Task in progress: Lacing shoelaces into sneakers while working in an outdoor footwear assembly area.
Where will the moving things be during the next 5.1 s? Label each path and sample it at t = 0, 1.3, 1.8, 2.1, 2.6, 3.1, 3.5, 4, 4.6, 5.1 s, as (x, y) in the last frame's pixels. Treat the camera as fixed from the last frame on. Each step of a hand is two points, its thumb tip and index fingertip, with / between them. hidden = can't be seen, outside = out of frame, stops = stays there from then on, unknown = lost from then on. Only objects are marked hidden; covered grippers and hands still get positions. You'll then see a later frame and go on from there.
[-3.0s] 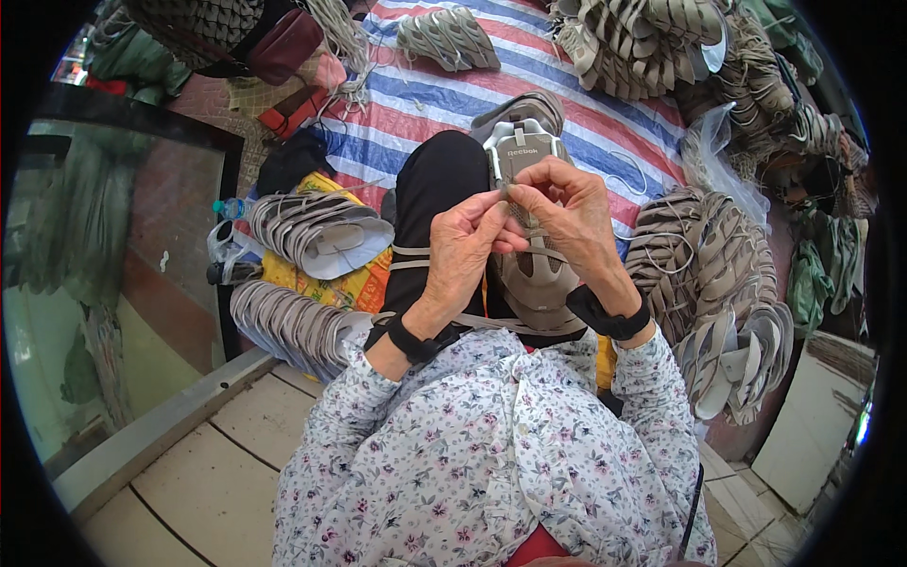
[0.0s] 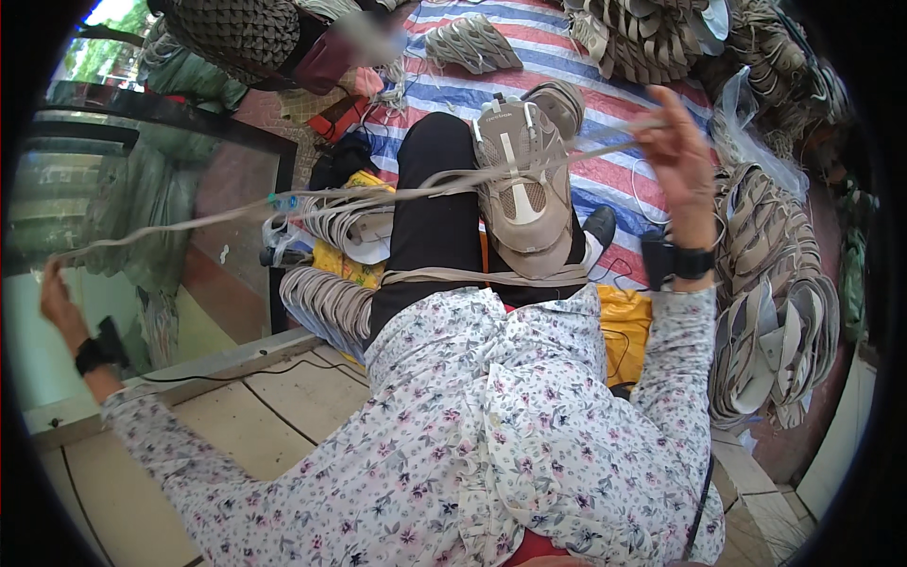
taupe Reebok sneaker upper: (523, 187) (479, 217) (530, 169) (543, 183) (530, 177) (547, 183) (546, 184) (541, 184) stops
flat taupe shoelace: (411, 193) (391, 171) (473, 175) (497, 192) (508, 189) (524, 205) (522, 206) (519, 203) (510, 199) (507, 200)
left hand: (51, 268)/(52, 258) (350, 179)/(363, 186) (328, 247)/(330, 252) (350, 268)/(353, 280) (495, 205)/(508, 170) (507, 199)/(511, 205) (509, 198)/(511, 209) (514, 199)/(502, 207) (492, 170)/(513, 151) (510, 214)/(505, 190)
right hand: (676, 99)/(654, 86) (370, 158)/(360, 177) (613, 105)/(617, 115) (663, 112)/(662, 118) (519, 184)/(522, 183) (540, 188)/(550, 186) (536, 191)/(546, 189) (527, 191)/(535, 190) (540, 179)/(533, 162) (530, 186)/(527, 178)

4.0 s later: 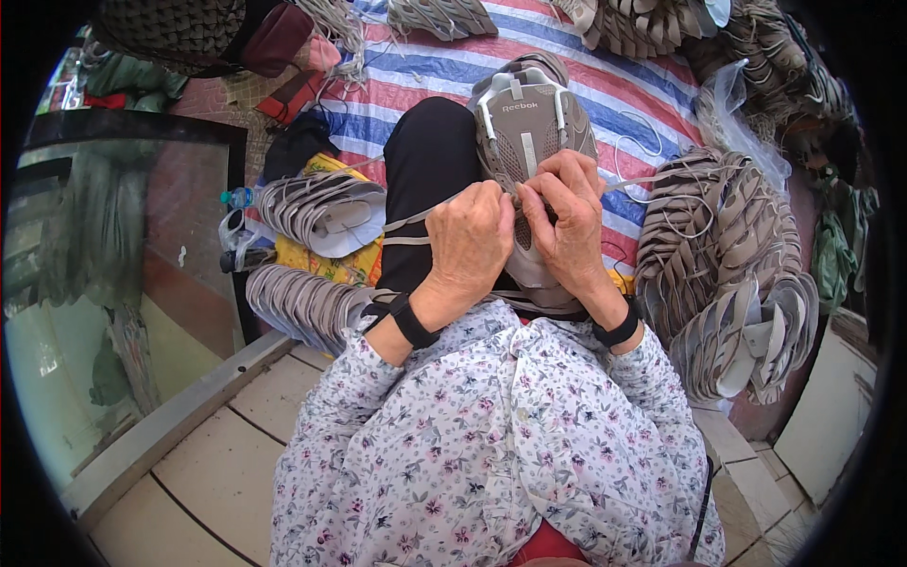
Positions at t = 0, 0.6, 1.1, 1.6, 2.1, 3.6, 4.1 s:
left hand: (508, 199)/(496, 208) (486, 171)/(508, 152) (505, 215)/(499, 190) (506, 209)/(503, 192) (507, 207)/(504, 195) (467, 211)/(478, 202) (479, 240)/(486, 231)
right hand: (522, 193)/(531, 192) (537, 182)/(532, 167) (525, 187)/(522, 179) (522, 194)/(522, 192) (523, 193)/(523, 193) (552, 201)/(524, 190) (559, 176)/(556, 181)

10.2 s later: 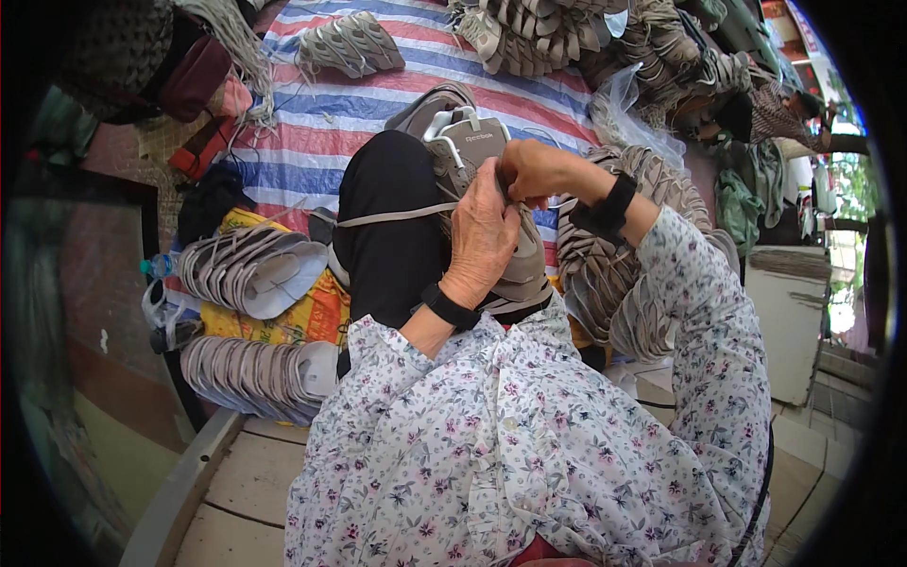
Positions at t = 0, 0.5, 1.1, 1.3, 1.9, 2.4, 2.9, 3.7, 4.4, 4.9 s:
flat taupe shoelace: (468, 203) (473, 197) (500, 199) (497, 201) (494, 197) (434, 196) (408, 211) (387, 216) (433, 203) (435, 202)
left hand: (507, 207)/(495, 160) (511, 203)/(498, 167) (502, 184)/(506, 194) (496, 184)/(499, 193) (471, 177)/(482, 189) (101, 246)/(104, 224) (35, 336)/(35, 315) unknown
right hand: (516, 194)/(520, 195) (480, 155)/(484, 154) (527, 212)/(526, 208) (518, 205)/(518, 201) (531, 208)/(534, 205) (550, 182)/(543, 180) (514, 196)/(505, 192) (451, 200)/(448, 191) (529, 126)/(517, 132) (543, 116)/(533, 117)

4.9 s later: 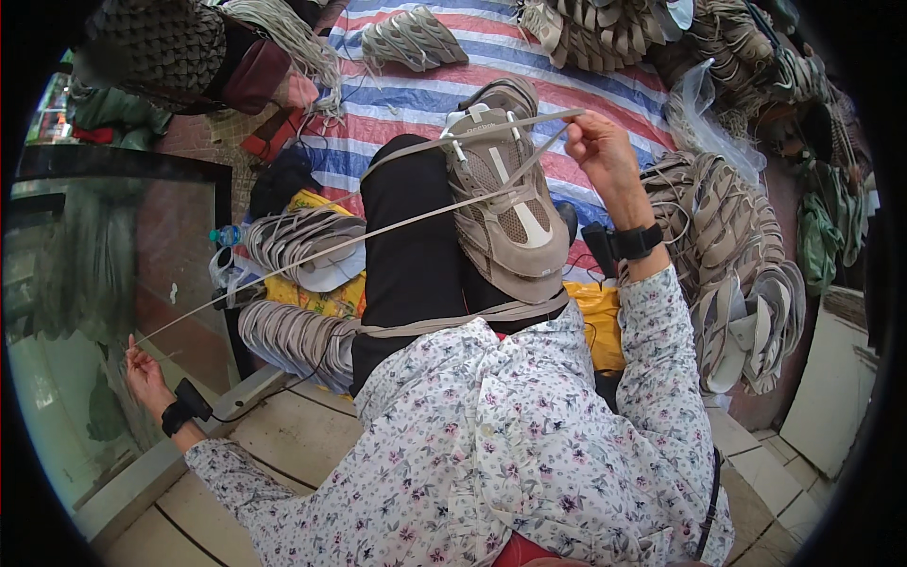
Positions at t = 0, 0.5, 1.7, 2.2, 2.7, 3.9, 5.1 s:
flat taupe shoelace: (465, 201) (497, 189) (454, 202) (453, 166) (446, 216) (477, 216) (505, 203)
left hand: (126, 349)/(129, 334) (275, 215)/(276, 198) (102, 405)/(96, 387) unknown
right hand: (580, 113)/(568, 115) (737, 149)/(734, 140) (544, 171)/(538, 170) (520, 189)/(513, 180) (521, 209)/(525, 205) (715, 231)/(711, 232) (625, 218)/(618, 214)

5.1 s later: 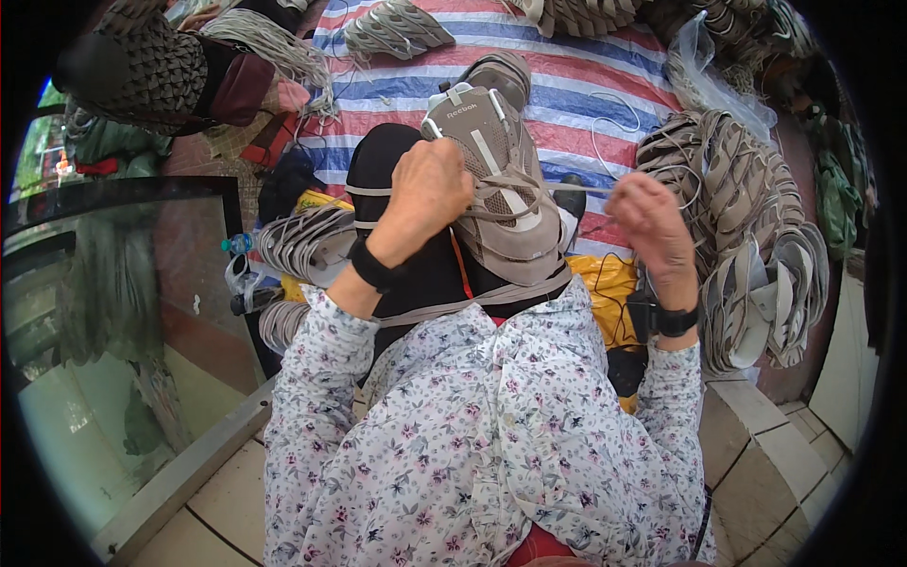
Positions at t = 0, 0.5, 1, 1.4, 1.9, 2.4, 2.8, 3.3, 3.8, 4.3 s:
flat taupe shoelace: (503, 183) (528, 182) (527, 178) (505, 184) (513, 176) (515, 175) (513, 175) (511, 180) (504, 178) (446, 175)
left hand: (462, 169)/(450, 176) (490, 137)/(492, 149) (495, 149)/(499, 142) (496, 167)/(501, 156) (498, 167)/(503, 157) (497, 165)/(502, 155) (498, 164)/(500, 152) (502, 164)/(505, 156) (489, 157)/(490, 150) (367, 162)/(371, 160)
right hand: (634, 188)/(626, 185) (844, 271)/(844, 252) (855, 287)/(860, 268) (571, 163)/(566, 159) (539, 169)/(536, 171) (544, 171)/(541, 172) (539, 170)/(540, 167) (526, 172)/(525, 173) (536, 179)/(538, 163) (510, 186)/(506, 176)

